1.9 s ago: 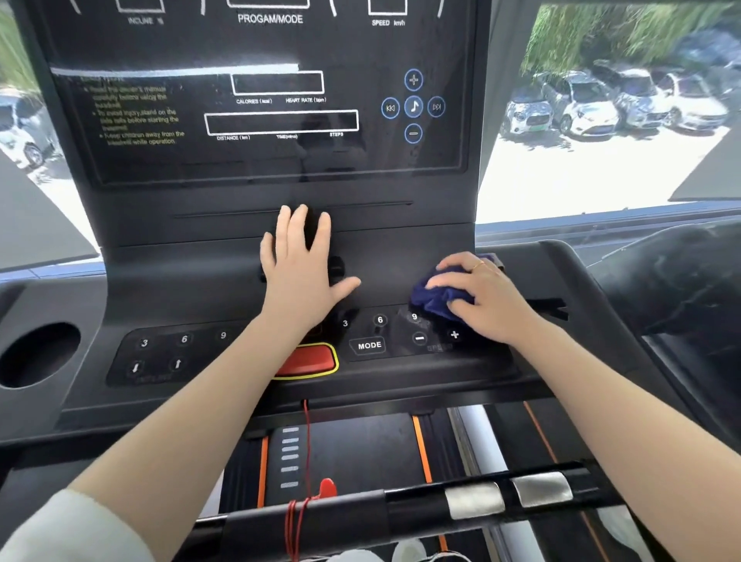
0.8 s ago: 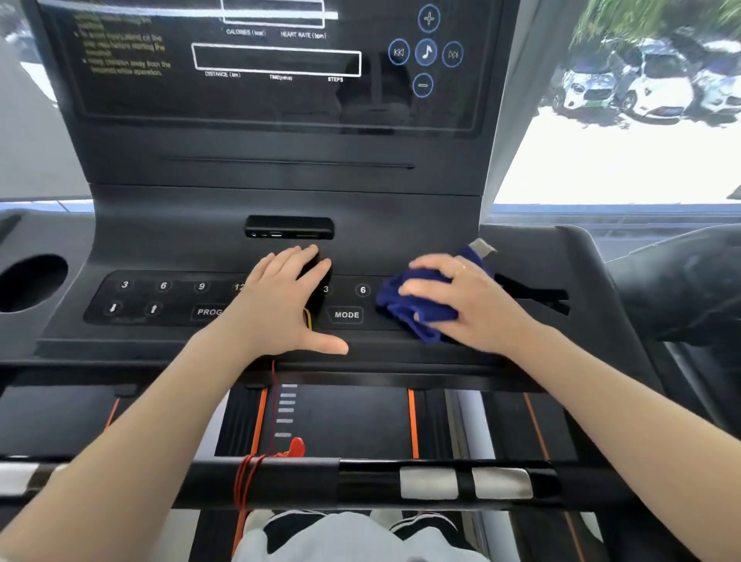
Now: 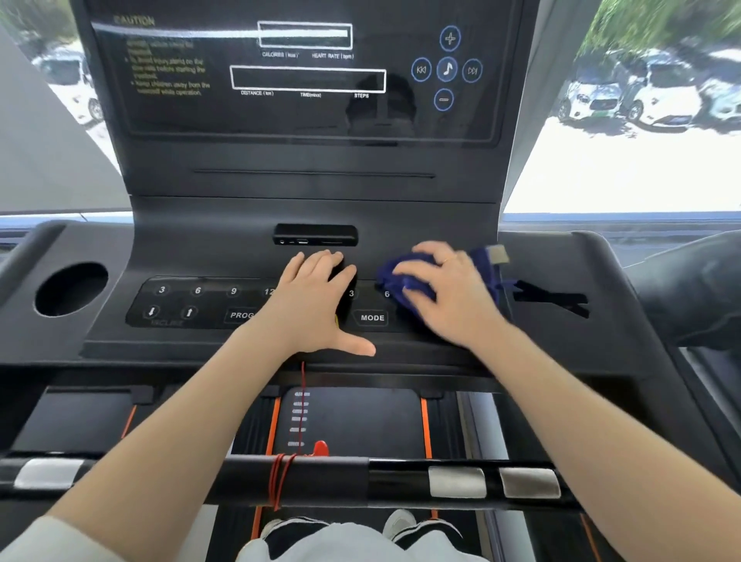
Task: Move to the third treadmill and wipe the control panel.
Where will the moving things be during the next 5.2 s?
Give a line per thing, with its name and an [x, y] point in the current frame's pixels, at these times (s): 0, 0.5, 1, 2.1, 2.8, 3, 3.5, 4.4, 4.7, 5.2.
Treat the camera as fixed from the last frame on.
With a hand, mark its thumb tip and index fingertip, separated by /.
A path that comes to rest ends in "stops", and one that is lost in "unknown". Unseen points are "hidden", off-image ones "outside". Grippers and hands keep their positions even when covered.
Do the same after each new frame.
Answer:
dark blue towel: [431, 283] [433, 304] [285, 307] [131, 355] [169, 352] [253, 357] [295, 351] [380, 343] [485, 366] [479, 360]
left hand: [381, 355]/[358, 257] [311, 354]/[303, 250] [173, 350]/[161, 258] [89, 281]/[128, 267] [88, 288]/[117, 264] [142, 317]/[128, 273] [243, 342]/[240, 281] [355, 366]/[327, 285] stops
right hand: [403, 285]/[395, 272] [399, 294]/[409, 278] [249, 294]/[264, 283] [97, 392]/[98, 372] [162, 396]/[142, 379] [245, 399]/[228, 382] [271, 392]/[268, 368] [382, 382]/[364, 350] [490, 397]/[472, 387] [495, 378]/[476, 363]

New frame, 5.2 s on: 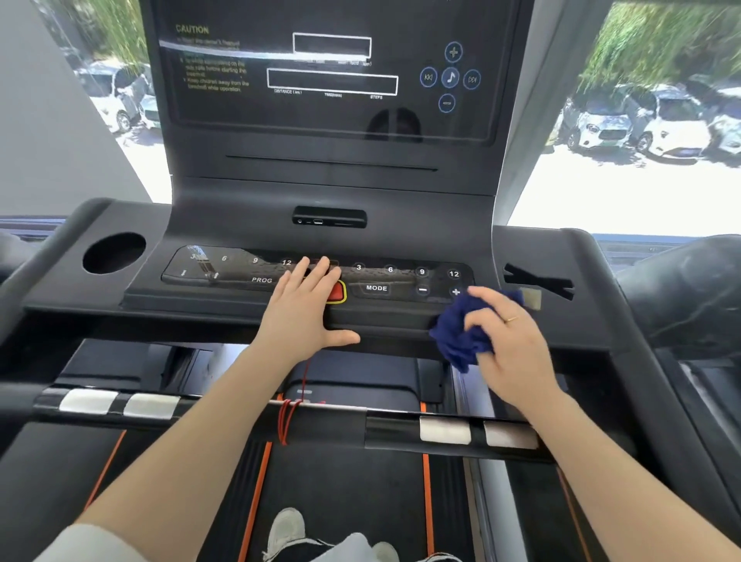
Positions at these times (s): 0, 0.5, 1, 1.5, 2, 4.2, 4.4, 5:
dark blue towel: [469, 327] [401, 279] [382, 276] [339, 269] [266, 248] [255, 324] [230, 315] [266, 256]
left hand: [361, 331]/[338, 258] [361, 331]/[342, 257] [323, 310]/[337, 273] [234, 267]/[244, 239] [159, 266]/[178, 237] unknown
right hand: [482, 343]/[466, 329] [360, 301]/[370, 279] [353, 281]/[343, 258] [313, 269]/[313, 247] [239, 250]/[237, 232] [248, 352]/[226, 345] [219, 354]/[186, 327] [239, 260]/[247, 243]

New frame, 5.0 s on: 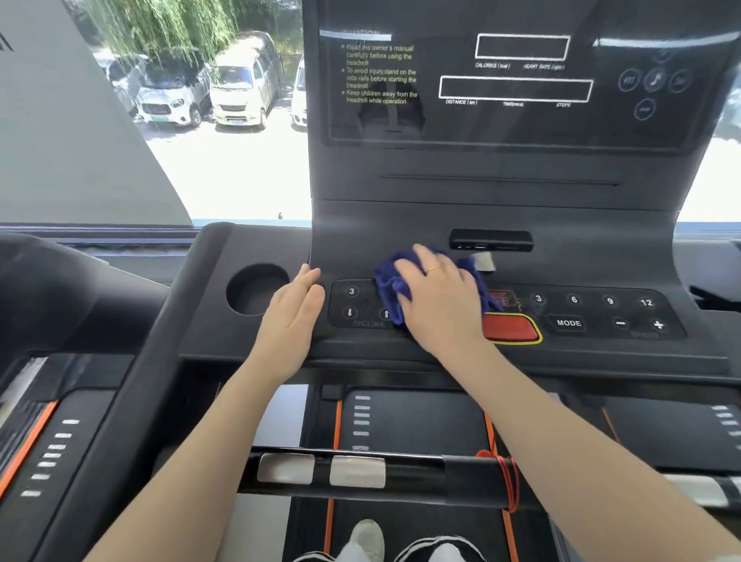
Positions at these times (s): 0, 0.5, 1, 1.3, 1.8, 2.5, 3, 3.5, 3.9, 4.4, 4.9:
dark blue towel: [426, 287] [428, 299] [429, 337] [383, 331] [414, 320] [426, 303] [369, 314] [543, 315] [497, 322] [667, 333] [705, 344]
left hand: [314, 285]/[318, 263] [433, 298]/[421, 250] [366, 272]/[386, 287] [351, 268]/[368, 278] [327, 252]/[340, 251] [309, 266]/[318, 263] [313, 266]/[330, 264] [355, 292]/[335, 263] [461, 298]/[438, 260] [577, 358]/[518, 269] [592, 367]/[513, 276]
right hand: [398, 293]/[399, 273] [443, 228]/[424, 251] [497, 230]/[487, 241] [402, 288]/[404, 266] [428, 268]/[441, 256] [379, 300]/[389, 263] [338, 318]/[330, 277] [544, 299]/[512, 269] [498, 327]/[452, 301] [651, 337]/[614, 299] [686, 350]/[655, 308]

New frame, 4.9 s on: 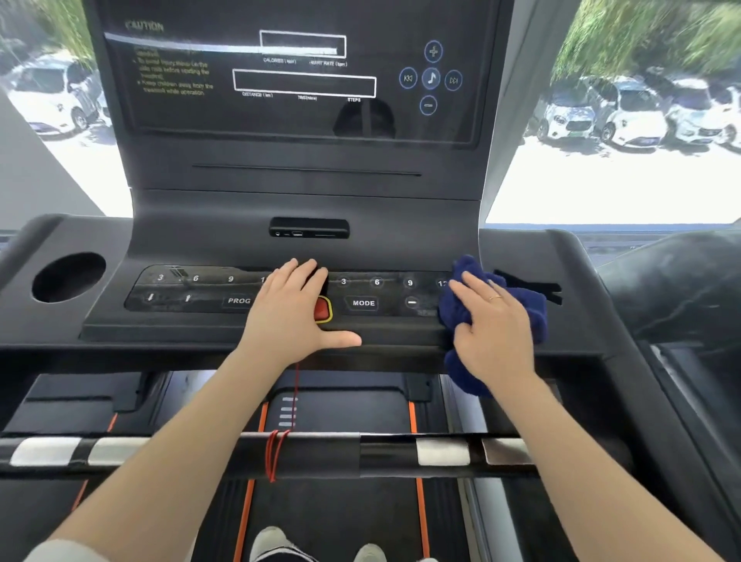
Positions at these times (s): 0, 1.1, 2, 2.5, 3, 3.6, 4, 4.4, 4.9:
dark blue towel: [484, 319] [196, 304] [190, 310] [423, 329] [414, 319] [423, 320] [279, 296] [192, 304] [225, 220]
left hand: [367, 341]/[324, 260] [92, 290]/[103, 268] [95, 288]/[109, 264] [290, 319]/[277, 272] [320, 352]/[304, 289] [251, 319]/[234, 282] [154, 310]/[133, 283] [115, 299]/[128, 281] [167, 184]/[186, 150]
right hand: [467, 325]/[451, 288] [147, 317]/[146, 267] [183, 370]/[135, 319] [428, 362]/[397, 308] [386, 378]/[368, 309] [398, 326]/[390, 292] [229, 316]/[224, 269] [191, 347]/[145, 320] [229, 188]/[227, 153]

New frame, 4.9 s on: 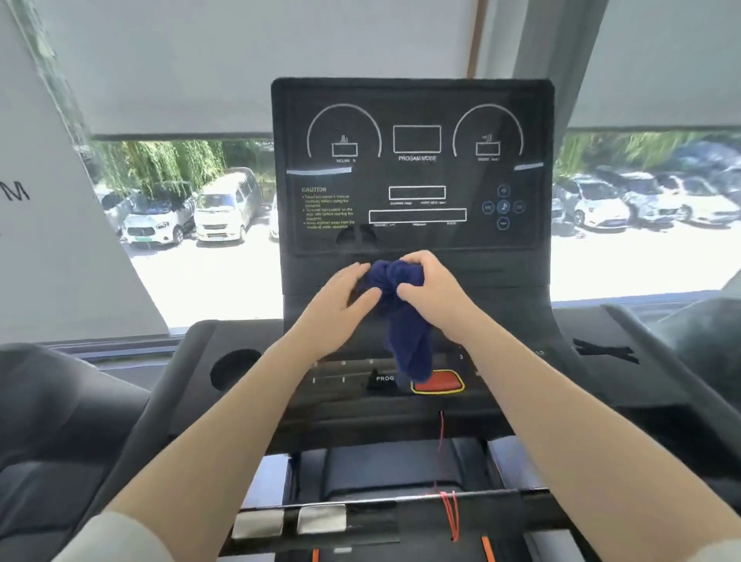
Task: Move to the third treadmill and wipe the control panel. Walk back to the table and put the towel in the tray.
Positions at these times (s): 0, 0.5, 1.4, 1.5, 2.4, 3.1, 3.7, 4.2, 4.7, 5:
dark blue towel: [403, 311] [400, 290] [357, 506] outside hidden hidden hidden hidden hidden hidden
left hand: [378, 288]/[380, 265] [398, 251]/[386, 260] [318, 404]/[347, 418] [271, 488]/[295, 494] unknown
right hand: [402, 288]/[396, 265] [405, 236]/[412, 237] [343, 420]/[334, 427] [291, 491]/[294, 501] unknown

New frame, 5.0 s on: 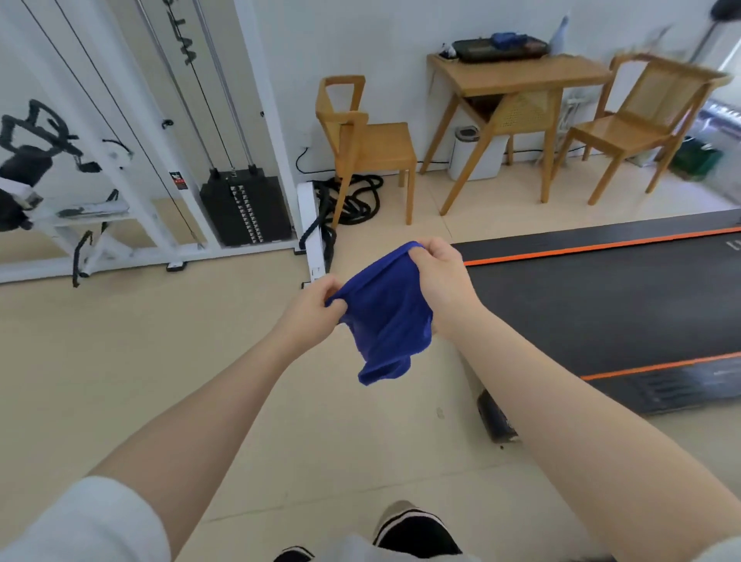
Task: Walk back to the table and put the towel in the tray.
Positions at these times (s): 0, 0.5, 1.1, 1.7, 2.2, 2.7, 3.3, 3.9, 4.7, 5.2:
dark blue towel: [384, 311] [403, 153] [410, 100] [459, 64] [512, 25] [525, 15] [526, 25] [530, 57] [523, 74] [519, 72]
left hand: [334, 303]/[347, 302] [373, 142]/[379, 131] [401, 80]/[403, 80] [461, 57]/[468, 50] [514, 26]/[517, 23] outside [520, 2]/[514, 9] [519, 56]/[513, 60] [522, 82]/[518, 81] [509, 66]/[499, 67]
right hand: [416, 249]/[404, 246] [433, 105]/[425, 105] [440, 79]/[438, 77] [468, 52]/[465, 56] [518, 22]/[519, 16] [539, 7]/[541, 9] [543, 12]/[543, 19] [545, 59]/[541, 62] [537, 78]/[533, 78] [533, 62]/[535, 66]

